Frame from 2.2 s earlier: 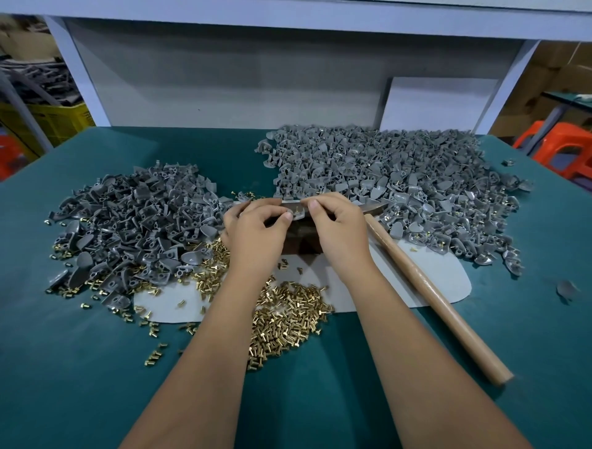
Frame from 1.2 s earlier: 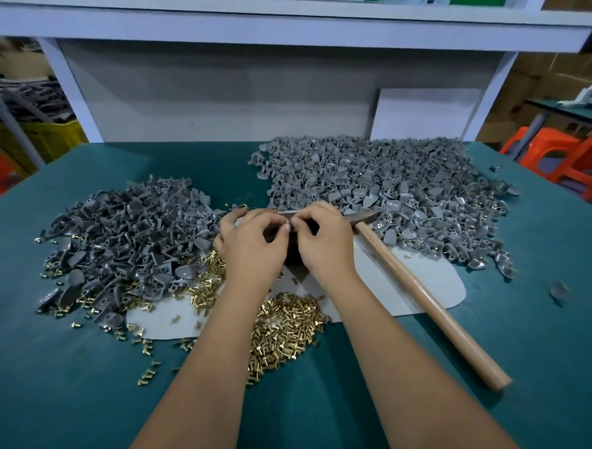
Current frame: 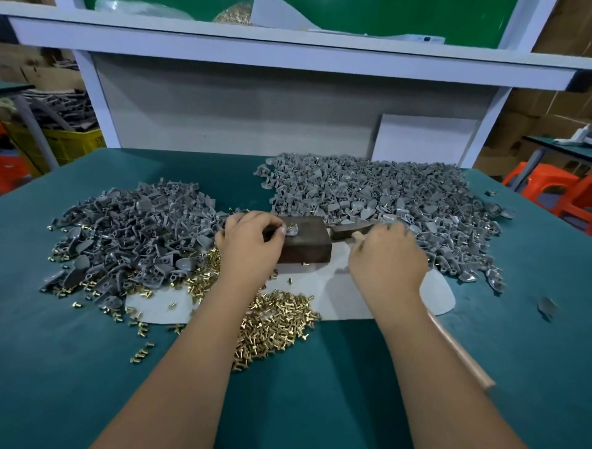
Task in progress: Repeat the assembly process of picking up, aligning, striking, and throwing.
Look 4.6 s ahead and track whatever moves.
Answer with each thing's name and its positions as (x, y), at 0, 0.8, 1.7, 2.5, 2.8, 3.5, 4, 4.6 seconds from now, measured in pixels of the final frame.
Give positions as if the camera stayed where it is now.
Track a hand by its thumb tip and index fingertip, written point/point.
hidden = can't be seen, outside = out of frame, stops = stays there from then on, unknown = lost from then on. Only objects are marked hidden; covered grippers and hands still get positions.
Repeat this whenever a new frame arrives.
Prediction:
wooden-handled hammer: (414, 298) (400, 251) (395, 245) (397, 261) (398, 258) (405, 285) (404, 292) (404, 292)
right hand: (363, 238)/(378, 235) (327, 210)/(316, 168) (330, 203)/(312, 161) (324, 221)/(299, 186) (320, 221)/(298, 187) (355, 228)/(364, 230) (291, 217)/(293, 224) (294, 221)/(292, 230)

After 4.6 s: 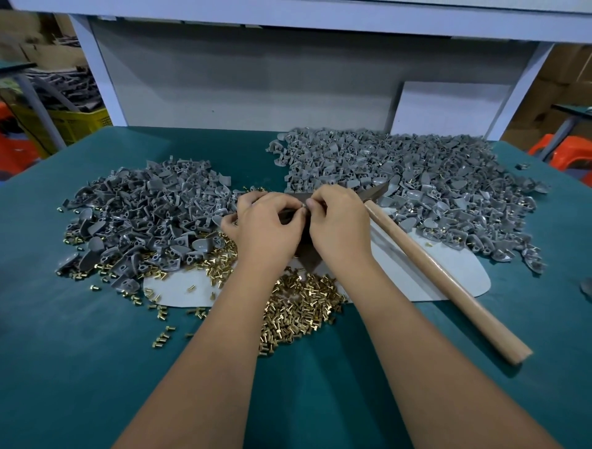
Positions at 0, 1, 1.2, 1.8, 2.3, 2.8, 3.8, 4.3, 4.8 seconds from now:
wooden-handled hammer: (435, 273) (453, 238) (453, 221) (451, 228) (443, 234) (439, 244) (442, 267) (449, 274) (449, 274)
small gray plastic piece: (305, 206) (313, 209) (313, 209) (314, 209) (313, 209) (314, 208) (315, 206) (357, 178) hidden
left hand: (300, 202)/(303, 203) (303, 204)/(306, 208) (304, 205)/(304, 206) (305, 203)/(305, 207) (304, 205)/(303, 206) (303, 205)/(302, 205) (307, 202)/(310, 210) (316, 197)/(324, 193) (236, 222)/(240, 193)
right hand: (314, 199)/(312, 208) (376, 181)/(363, 137) (362, 173)/(345, 128) (363, 190)/(335, 141) (354, 209)/(314, 165) (353, 204)/(320, 163) (370, 204)/(371, 182) (359, 175)/(361, 156) (295, 225)/(283, 213)

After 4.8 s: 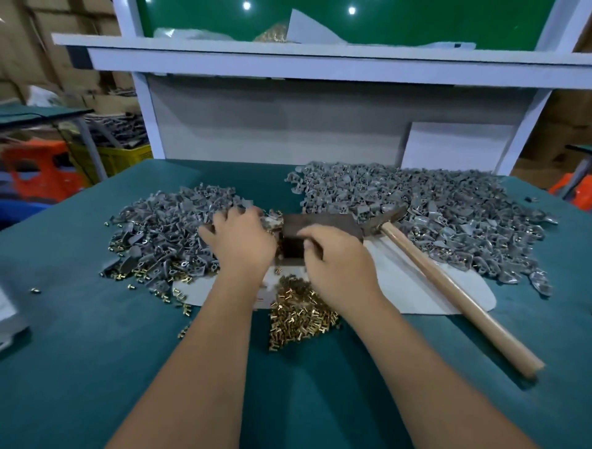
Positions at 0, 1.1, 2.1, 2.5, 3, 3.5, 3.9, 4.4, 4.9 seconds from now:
small gray plastic piece: hidden (303, 214) (311, 218) (310, 221) (320, 222) (315, 221) (324, 228) stops
left hand: (256, 237)/(260, 213) (303, 221)/(301, 203) (312, 216)/(305, 221) (314, 225)/(308, 229) (321, 221)/(321, 226) (314, 221)/(323, 198) (323, 226)/(326, 223) (321, 235)/(327, 218) (321, 234)/(327, 219)
right hand: (307, 238)/(297, 228) (341, 227)/(327, 220) (346, 227)/(340, 223) (349, 228)/(345, 224) (351, 224)/(347, 222) (346, 226)/(340, 224) (342, 226)/(338, 222) (328, 227)/(323, 227) (325, 228)/(322, 227)

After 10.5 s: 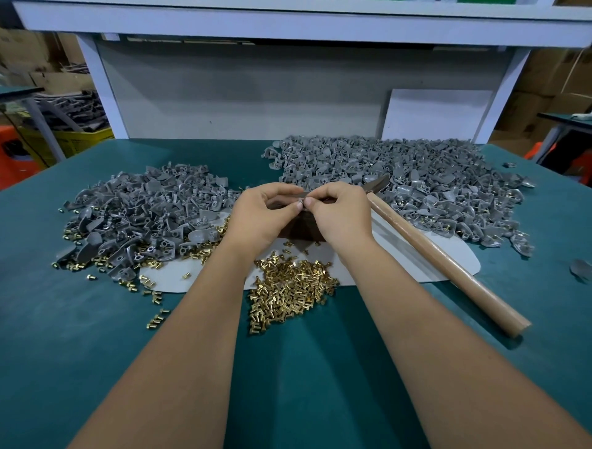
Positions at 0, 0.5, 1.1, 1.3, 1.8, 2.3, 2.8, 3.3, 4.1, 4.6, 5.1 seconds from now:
wooden-handled hammer: (436, 256) (436, 256) (436, 256) (436, 256) (436, 256) (437, 243) (430, 201) (433, 193) (434, 197) (430, 219) (425, 251)
left hand: (301, 205)/(305, 191) (300, 205)/(306, 195) (301, 203)/(305, 192) (299, 201)/(303, 191) (300, 201)/(306, 190) (301, 200)/(302, 199) (299, 199)/(304, 198) (297, 197)/(298, 194) stops
right hand: (304, 197)/(303, 198) (306, 195)/(302, 199) (317, 192)/(306, 196) (323, 189)/(309, 191) (353, 194)/(349, 183) (382, 212)/(394, 206) (350, 183)/(331, 147) (345, 183)/(313, 147) (345, 187)/(317, 150) (379, 179)/(375, 157) (334, 192)/(334, 183)

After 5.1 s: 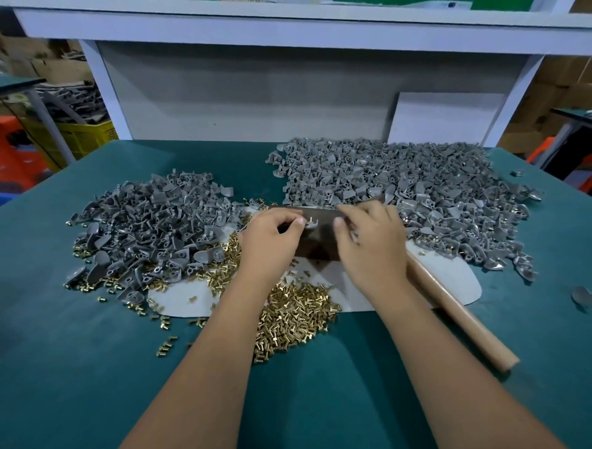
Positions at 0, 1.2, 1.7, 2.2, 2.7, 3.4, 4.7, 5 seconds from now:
small gray plastic piece: hidden hidden (256, 208) (277, 201) (288, 208) (304, 222) stops
small brass rivet: hidden hidden hidden hidden hidden (327, 218) (307, 222) (305, 219)
left hand: (300, 214)/(309, 216) (237, 228)/(240, 206) (245, 208)/(253, 200) (273, 202)/(274, 197) (285, 209)/(288, 206) (297, 223)/(301, 207) stops
right hand: (338, 216)/(339, 203) (264, 250)/(262, 247) (252, 271)/(255, 272) (259, 276)/(268, 279) (279, 264)/(276, 268) (331, 220)/(322, 212) (323, 214)/(311, 189) (307, 216)/(304, 217)

